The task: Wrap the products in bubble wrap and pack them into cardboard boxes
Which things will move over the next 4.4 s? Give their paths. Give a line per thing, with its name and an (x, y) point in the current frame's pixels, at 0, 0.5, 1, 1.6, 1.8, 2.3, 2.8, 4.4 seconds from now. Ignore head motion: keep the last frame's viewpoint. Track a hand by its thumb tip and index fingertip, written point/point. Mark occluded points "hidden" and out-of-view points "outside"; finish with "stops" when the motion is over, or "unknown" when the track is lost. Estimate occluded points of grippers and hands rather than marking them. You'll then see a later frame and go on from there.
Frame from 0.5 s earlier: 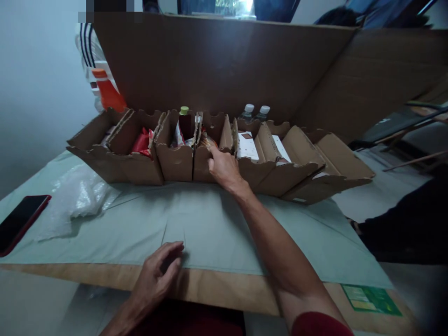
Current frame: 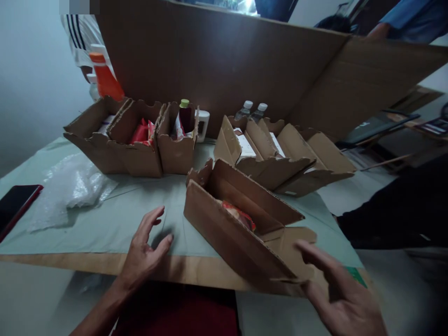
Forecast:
cardboard box with white carton: (242, 154) (242, 154) (244, 150) (249, 148) (249, 148) (243, 152) (252, 131) (252, 131)
cardboard box with cracker bag: (245, 224) (224, 207) (219, 212) (226, 212) (222, 214) (220, 210) (225, 210) (260, 179)
left hand: (169, 233)/(165, 210) (185, 219)/(178, 199) (190, 216)/(178, 199) (183, 213)/(174, 195) (186, 210)/(179, 194) (189, 212)/(185, 202) (187, 210)/(180, 193) (149, 224)/(152, 210)
right hand: (298, 271)/(299, 243) (258, 249)/(258, 225) (255, 167)/(255, 161) (281, 193)/(277, 185) (260, 254)/(256, 229) (259, 156)/(259, 155) (269, 234)/(263, 217) unknown

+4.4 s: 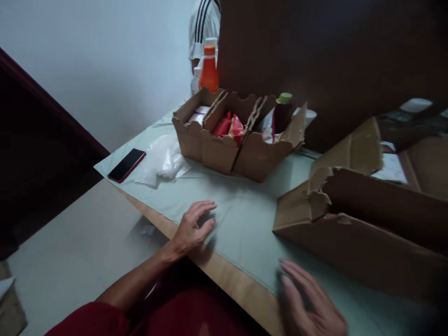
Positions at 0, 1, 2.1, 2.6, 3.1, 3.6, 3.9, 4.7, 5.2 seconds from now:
narrow bubble wrap sheet: hidden (193, 166) (249, 250) (249, 252) (244, 247) (237, 254) (235, 255) (233, 226) (232, 237)
left hand: (212, 220)/(219, 209) (154, 204)/(129, 182) (217, 220)/(222, 207) (222, 238)/(229, 236) (212, 224)/(212, 220) (233, 200)/(243, 190) (225, 265)/(244, 246) (219, 242)/(226, 221) (218, 242)/(226, 230)

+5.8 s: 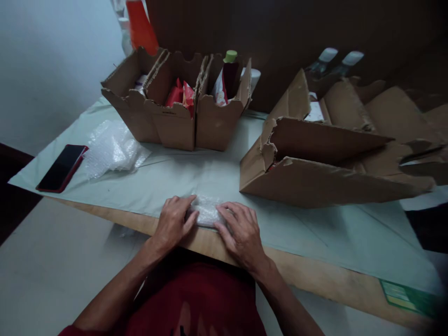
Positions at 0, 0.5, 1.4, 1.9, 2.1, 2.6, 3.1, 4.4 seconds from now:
cardboard box with cracker bag: (323, 166) (323, 166) (332, 173) (330, 174) (331, 169) (308, 172) (253, 155) (256, 142)
narrow bubble wrap sheet: (206, 212) (195, 220) hidden hidden (277, 153) stops
left hand: (192, 209)/(195, 197) (200, 230)/(196, 220) (275, 183)/(293, 180) (274, 188)/(292, 186) (272, 184)/(299, 179) (271, 194)/(260, 157) (219, 196)/(200, 168) (264, 219)/(255, 181)
right hand: (215, 221)/(211, 209) (216, 226)/(208, 221) unknown

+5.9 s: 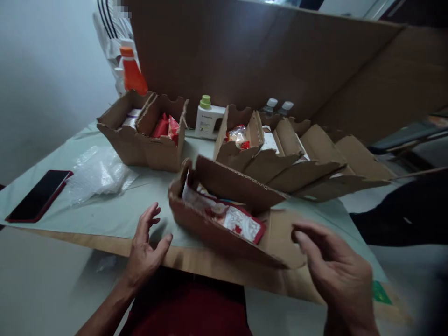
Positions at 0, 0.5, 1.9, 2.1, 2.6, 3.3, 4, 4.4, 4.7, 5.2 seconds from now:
cardboard box with red and white pouch: (231, 217) (249, 202) (262, 178) stops
wide bubble wrap sheet: hidden hidden (103, 183) (156, 230) (202, 247) (184, 246) (186, 240) (186, 244) (189, 244) (192, 227)
left hand: (168, 230)/(156, 204) (206, 220)/(202, 203) (88, 185)/(94, 188) (151, 217)/(145, 223) (177, 258)/(178, 241) (183, 226)/(182, 226) (143, 236)/(142, 223) (177, 230)/(181, 218) (178, 232)/(179, 219) (157, 258)/(161, 220)
right hand: (296, 237)/(295, 225) (261, 229)/(257, 220) (238, 240)/(236, 227) (180, 256)/(184, 223) (224, 230)/(223, 226) (205, 235)/(195, 235) (225, 239)/(214, 238) (191, 237)/(187, 223) (229, 271)/(218, 252) (223, 248)/(217, 245)

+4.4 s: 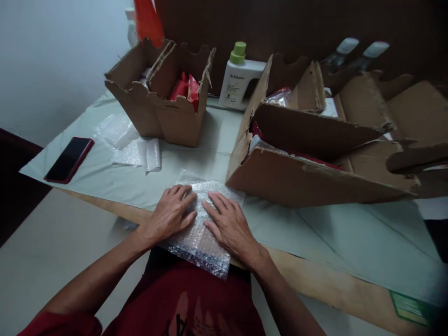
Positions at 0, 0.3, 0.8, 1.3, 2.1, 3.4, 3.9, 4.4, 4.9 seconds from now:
wide bubble wrap sheet: (200, 224) (203, 224) (208, 209) (210, 204) (200, 210) (198, 199) (198, 210) (197, 211) (214, 228)
left hand: (192, 209)/(197, 197) (192, 210)/(195, 198) (169, 235)/(175, 197) (176, 198)/(178, 183) (183, 182)/(191, 169) (191, 222)/(193, 211) (188, 216)/(191, 212) (181, 209)/(176, 191) (209, 237)/(218, 238)
right hand: (206, 218)/(203, 203) (246, 260)/(236, 238) (242, 237)/(236, 231) (241, 204)/(248, 197) (219, 232)/(209, 219) (209, 206)/(207, 190) (206, 218)/(195, 207) (208, 210)/(208, 207) (235, 250)/(240, 205)

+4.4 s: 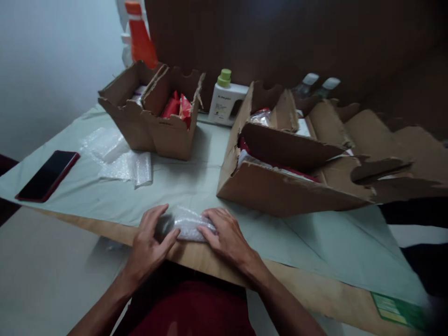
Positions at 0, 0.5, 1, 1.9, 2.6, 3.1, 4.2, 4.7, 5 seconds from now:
cardboard box with red and white pouch: (287, 175) (287, 175) (287, 175) (287, 175) (287, 175) (287, 175) (287, 175) (296, 181) (297, 182)
wide bubble wrap sheet: (190, 226) (208, 243) outside (262, 152) (263, 158) (283, 152) (283, 152) (263, 159) (266, 157)
left hand: (174, 225)/(168, 206) (204, 254)/(213, 253) (211, 219)/(212, 211) (209, 223)/(217, 219) (211, 223)/(217, 220) (211, 207)/(213, 184) (234, 192)/(225, 161) (250, 187)/(244, 160) (244, 189)/(232, 157)
right hand: (201, 224)/(201, 221) (230, 266)/(233, 218) outside (263, 151)/(266, 154) (250, 161)/(259, 166) (322, 162)/(313, 151) (420, 177)/(388, 163) (255, 159)/(260, 169) unknown

